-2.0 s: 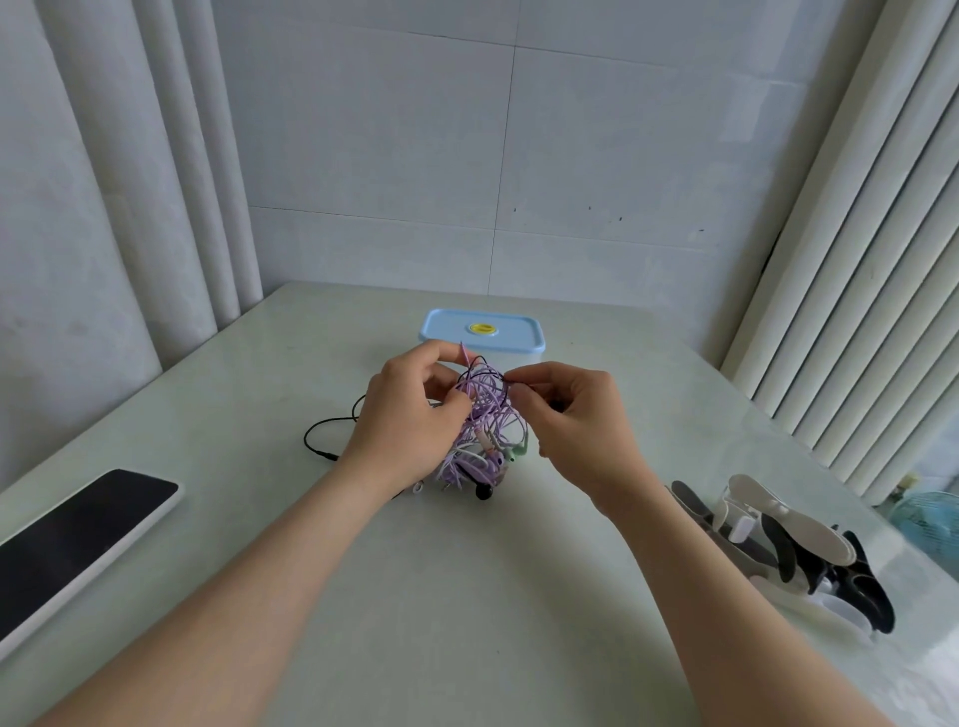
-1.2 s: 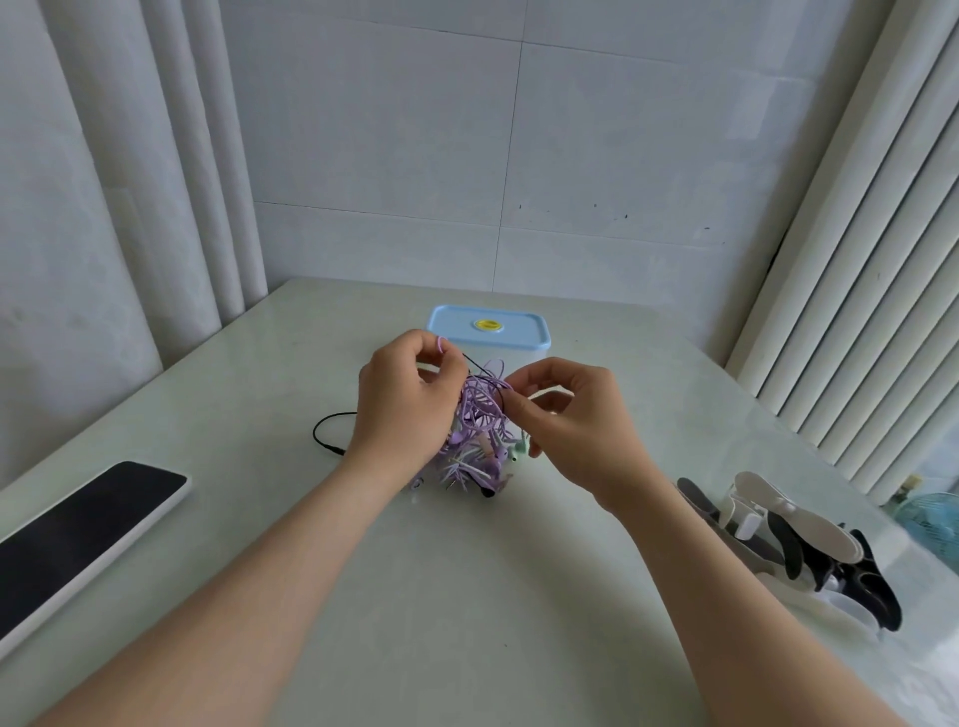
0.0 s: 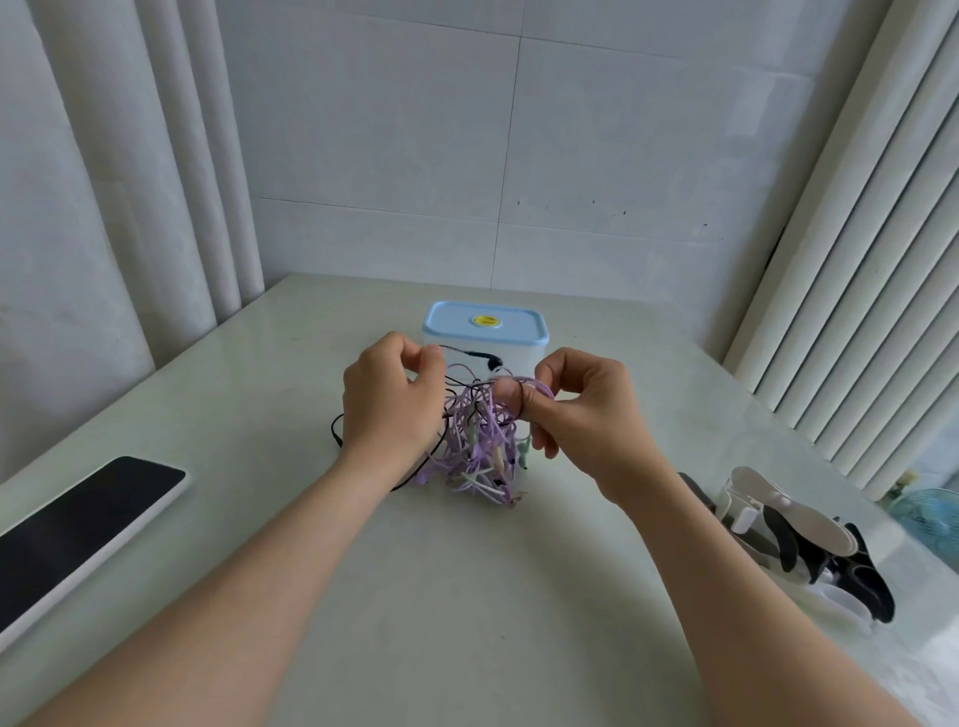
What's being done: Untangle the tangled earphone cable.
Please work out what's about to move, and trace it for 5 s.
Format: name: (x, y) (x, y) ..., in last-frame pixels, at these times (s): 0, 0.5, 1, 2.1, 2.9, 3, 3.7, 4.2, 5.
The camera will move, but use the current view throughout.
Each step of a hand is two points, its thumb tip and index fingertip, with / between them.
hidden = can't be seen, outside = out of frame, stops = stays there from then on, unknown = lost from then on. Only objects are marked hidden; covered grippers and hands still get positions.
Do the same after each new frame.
tangled bundle of purple and black earphones: (478, 435) (482, 424) (486, 417) (503, 429) (480, 437) (481, 437) (489, 423) (495, 422) (483, 417)
left hand: (429, 349)/(426, 377) (455, 350)/(455, 330) (473, 387)/(461, 332) (492, 421)/(480, 432) (446, 348)/(448, 360) (450, 343)/(457, 350) (451, 411)/(476, 392) (495, 394)/(482, 398) (463, 348)/(468, 360)
right hand: (497, 389)/(539, 402) (528, 404)/(512, 368) (542, 380)/(533, 372) (542, 374)/(542, 358) (501, 410)/(499, 383) (494, 412)/(501, 376) (525, 397)/(518, 353) (535, 377)/(528, 353) (540, 388)/(501, 363)

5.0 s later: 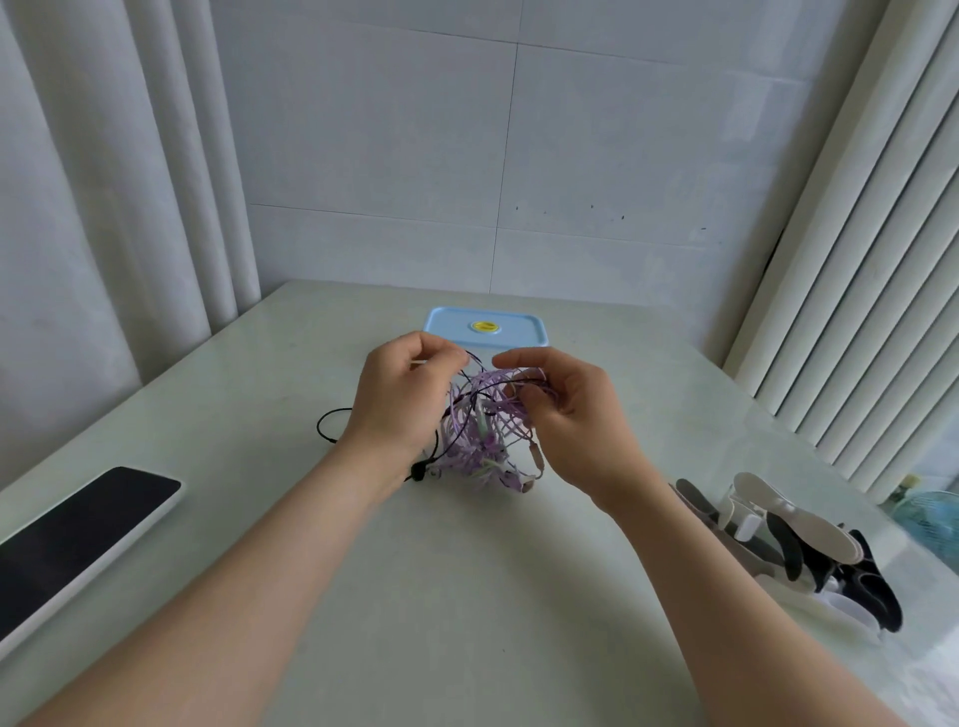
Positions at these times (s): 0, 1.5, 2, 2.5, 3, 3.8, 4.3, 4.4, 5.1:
tangled bundle of purple and black earphones: (482, 424) (508, 423) (490, 422) (492, 422) (501, 422) (497, 419) (501, 410) (503, 414) (484, 413)
left hand: (462, 354)/(466, 367) (495, 378)/(490, 386) (482, 367)/(485, 376) (487, 366)/(488, 377) (465, 381)/(481, 378) (523, 445)/(503, 362) (504, 436)/(493, 350) (505, 438)/(498, 359) (428, 343)/(437, 349)
right hand: (540, 394)/(500, 369) (544, 389)/(535, 351) (502, 418)/(510, 429) (500, 408)/(510, 443) (531, 387)/(557, 420) (524, 400)/(517, 404) (523, 384)/(514, 396) (531, 390)/(531, 401) (509, 411)/(503, 423)

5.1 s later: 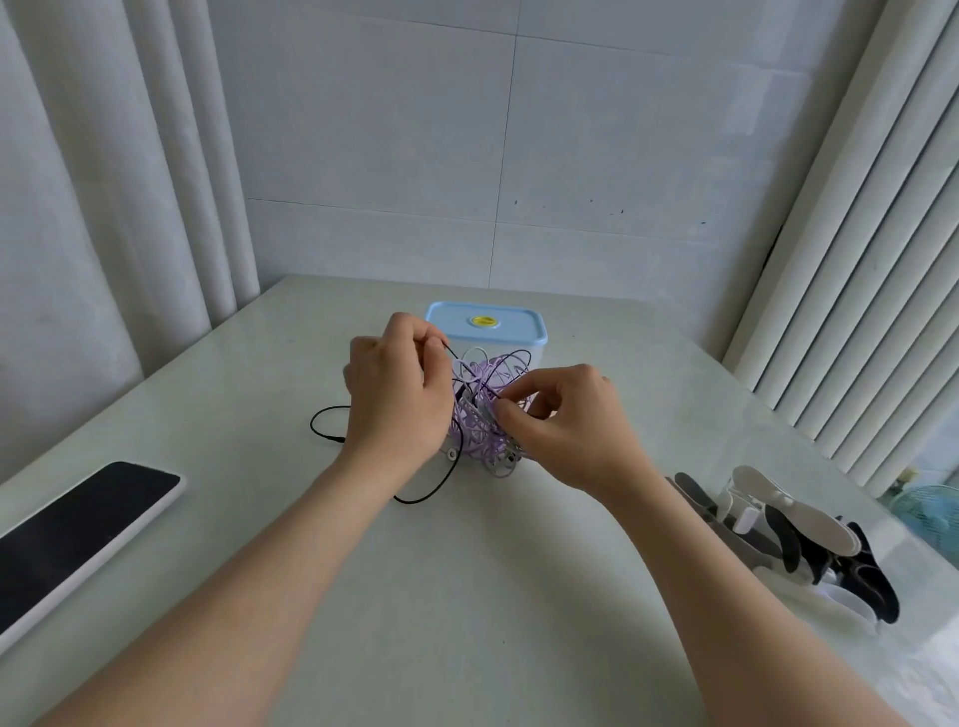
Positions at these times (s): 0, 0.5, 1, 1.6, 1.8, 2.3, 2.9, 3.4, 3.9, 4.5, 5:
tangled bundle of purple and black earphones: (482, 408) (484, 408) (490, 411) (503, 410) (509, 406) (511, 400) (505, 402) (503, 418) (510, 401) (498, 430) (520, 426)
left hand: (427, 337)/(436, 344) (422, 357)/(434, 372) (474, 380)/(467, 396) (463, 348)/(480, 370) (432, 337)/(437, 349) (510, 434)/(496, 414) (491, 382)/(480, 393) (489, 411)/(470, 354) (492, 404)/(464, 381) (490, 388)/(499, 389) (519, 432)/(508, 385)
right hand: (508, 405)/(502, 417) (516, 411)/(507, 405) (530, 386)/(518, 396) (550, 386)/(536, 388) (563, 380)/(550, 383) (535, 362)/(524, 364) (535, 344)/(531, 379) (526, 382)/(532, 406) (592, 328)/(588, 334) (537, 368)/(525, 378) (602, 350)/(606, 355)

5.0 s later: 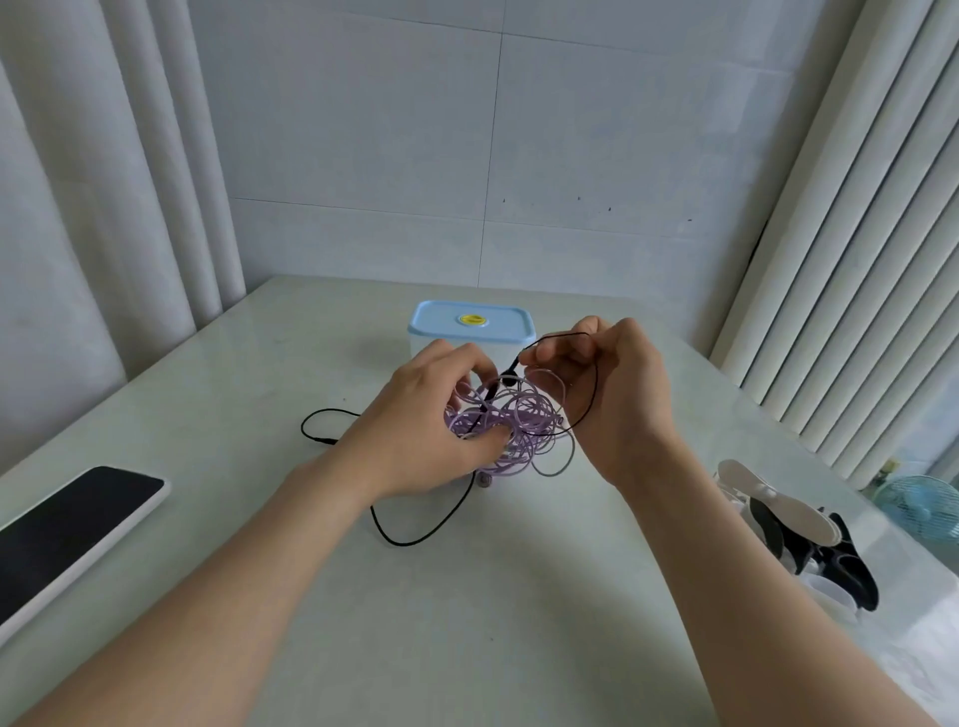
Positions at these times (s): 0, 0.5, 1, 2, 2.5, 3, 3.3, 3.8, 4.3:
tangled bundle of purple and black earphones: (508, 424) (496, 416) (496, 427) (482, 435) (474, 407) (470, 413) (481, 413) (477, 405) (458, 408)
left hand: (508, 430)/(496, 383) (457, 396)/(477, 365) (446, 401)/(510, 371) (433, 417)/(508, 386) (442, 374)/(448, 351) (407, 359)/(427, 379) (452, 427)/(450, 422) (445, 397)/(436, 399) (439, 377)/(434, 378)
right hand: (588, 347)/(592, 352) (578, 332)/(575, 338) (554, 352)/(554, 359) (550, 343)/(543, 353) (577, 345)/(568, 343) (589, 380)/(614, 326) (599, 372)/(622, 299) (570, 365)/(584, 409) (499, 385)/(493, 437)

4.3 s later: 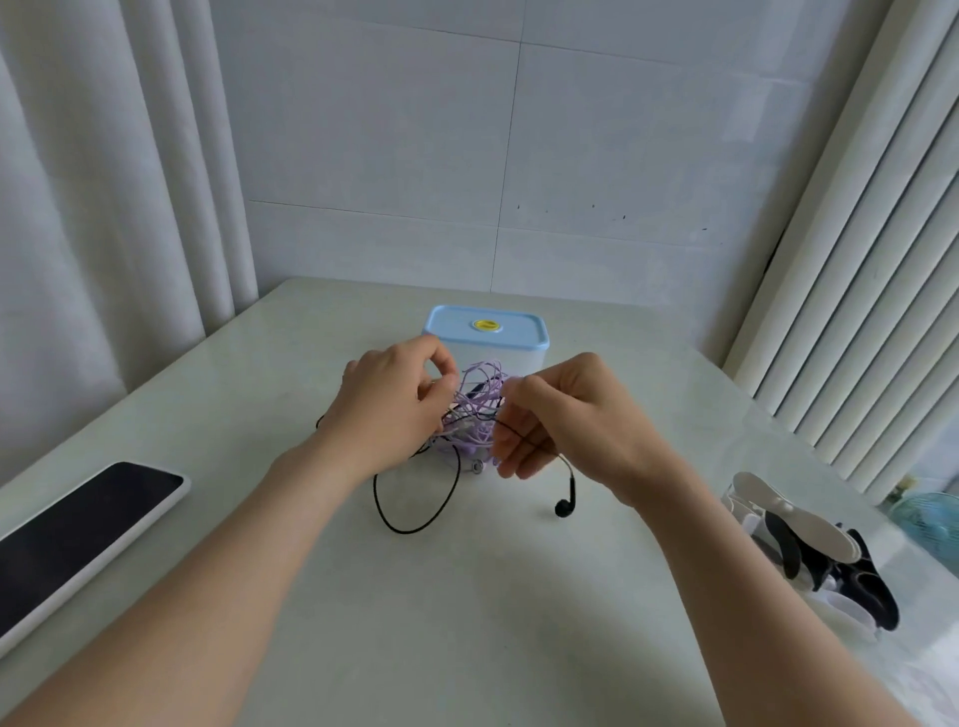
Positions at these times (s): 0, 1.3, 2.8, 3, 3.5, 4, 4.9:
tangled bundle of purple and black earphones: (474, 414) (479, 436) (490, 409) (483, 404) (470, 418) (476, 406) (479, 431)
left hand: (455, 382)/(450, 383) (468, 379)/(480, 405) (505, 405)/(453, 362) (470, 425)/(464, 328) (498, 415)/(442, 388) (448, 410)/(452, 368) (461, 398)/(484, 378)
right hand: (515, 391)/(508, 443) (522, 376)/(506, 378) (574, 330)/(552, 327) (571, 337)/(554, 335) (527, 423)/(519, 416) (539, 386)/(536, 402) (530, 374)/(528, 386)

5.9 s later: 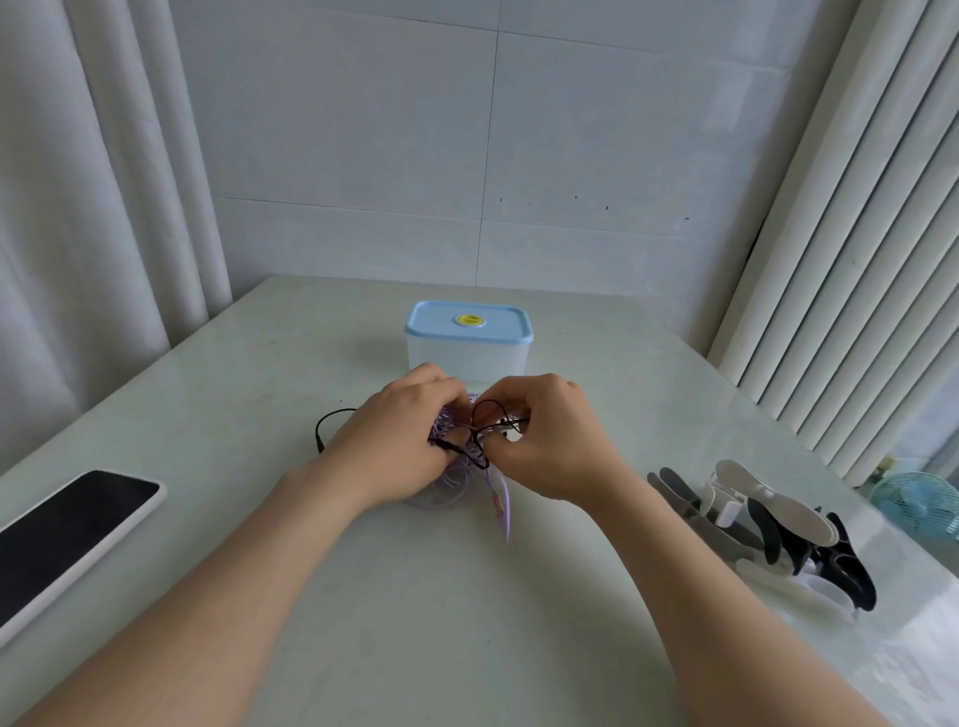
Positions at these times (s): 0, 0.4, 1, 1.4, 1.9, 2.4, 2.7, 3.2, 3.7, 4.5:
tangled bundle of purple and black earphones: (462, 439) (462, 441) (465, 435) (461, 424) (461, 429) (459, 416) (460, 423) (463, 421) (459, 422) (468, 409)
left hand: (454, 437)/(471, 421) (455, 434)/(450, 435) (469, 436)/(442, 438) (484, 414)/(460, 400) (465, 407)/(464, 405) (450, 410)/(472, 388) (451, 406)/(474, 400) (454, 426)/(472, 414) (481, 445)/(470, 431) (504, 403)/(465, 408)
right hand: (497, 439)/(476, 429) (483, 413)/(484, 425) (480, 435)/(478, 435) (503, 397)/(492, 399) (513, 397)/(494, 385) (503, 393)/(491, 381) (518, 362)/(515, 346) (511, 404)/(499, 355) (511, 401)/(503, 410) (512, 362)/(508, 373)

